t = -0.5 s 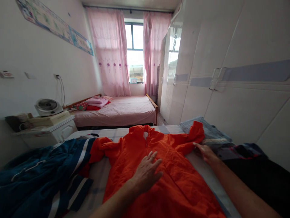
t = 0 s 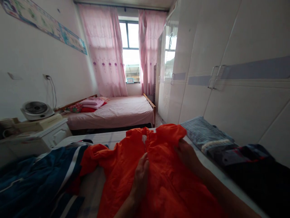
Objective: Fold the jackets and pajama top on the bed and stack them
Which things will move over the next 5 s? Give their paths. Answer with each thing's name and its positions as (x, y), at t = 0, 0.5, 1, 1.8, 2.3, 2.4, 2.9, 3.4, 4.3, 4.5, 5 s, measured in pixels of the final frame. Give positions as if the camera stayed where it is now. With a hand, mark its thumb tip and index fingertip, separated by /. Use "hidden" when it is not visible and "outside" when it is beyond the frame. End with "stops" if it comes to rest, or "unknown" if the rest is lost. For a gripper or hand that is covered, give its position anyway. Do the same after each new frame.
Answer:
orange hooded jacket: (152, 170) (150, 174) (148, 177) (146, 172) (147, 171) (147, 172) (149, 176) (148, 175) (150, 169) (150, 167) (147, 161)
right hand: (176, 146)/(173, 144) (182, 165)/(176, 163) (186, 166)/(182, 165) (160, 170)/(156, 159) (161, 170)/(158, 160) stops

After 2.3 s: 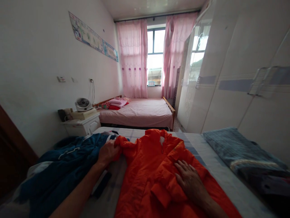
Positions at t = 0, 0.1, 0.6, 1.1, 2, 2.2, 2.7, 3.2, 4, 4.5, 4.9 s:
orange hooded jacket: (161, 173) (161, 173) (164, 178) (162, 178) (164, 172) (165, 170) (162, 164) (165, 166) (165, 173) (168, 179) (163, 182)
left hand: (120, 145)/(118, 147) (116, 140)/(115, 144) (159, 157)/(159, 162) (136, 150)/(142, 146) (150, 152)/(153, 146) (157, 164)/(158, 166) (169, 174)/(169, 166) (169, 174)/(170, 167) (165, 170)/(170, 167) (160, 165)/(158, 173) (176, 198)/(175, 181)

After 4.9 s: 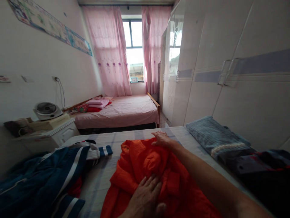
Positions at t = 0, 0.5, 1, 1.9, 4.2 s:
orange hooded jacket: (153, 182) (157, 199) outside outside (222, 137)
left hand: (165, 207)/(164, 184) outside/(162, 191) unknown
right hand: (152, 141)/(152, 135) (166, 161)/(162, 160) unknown

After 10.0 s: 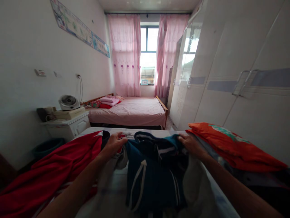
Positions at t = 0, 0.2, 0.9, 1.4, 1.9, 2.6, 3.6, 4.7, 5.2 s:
teal varsity jacket with gray sleeves: (155, 173) (153, 158) (157, 164) (161, 161) (159, 184) (159, 180) (158, 167) (156, 186) (154, 183)
left hand: (127, 138)/(127, 135) (129, 130)/(125, 123) (135, 203)/(140, 185) (139, 175)/(141, 173) unknown
right hand: (177, 137)/(174, 140) (179, 128)/(177, 127) (211, 179)/(206, 175) (199, 196)/(195, 195) outside (206, 175)/(203, 174) (175, 138)/(176, 137) (219, 210)/(217, 203) (221, 207)/(219, 195)

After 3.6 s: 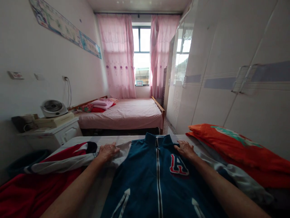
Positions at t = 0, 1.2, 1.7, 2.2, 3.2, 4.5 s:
teal varsity jacket with gray sleeves: (158, 182) (156, 216) (153, 211) (152, 198) (150, 201) (149, 192)
left hand: (118, 148)/(116, 147) outside unknown
right hand: (176, 145)/(176, 143) outside outside (235, 189)/(240, 192) (186, 216)/(179, 217) (188, 166)/(189, 167)

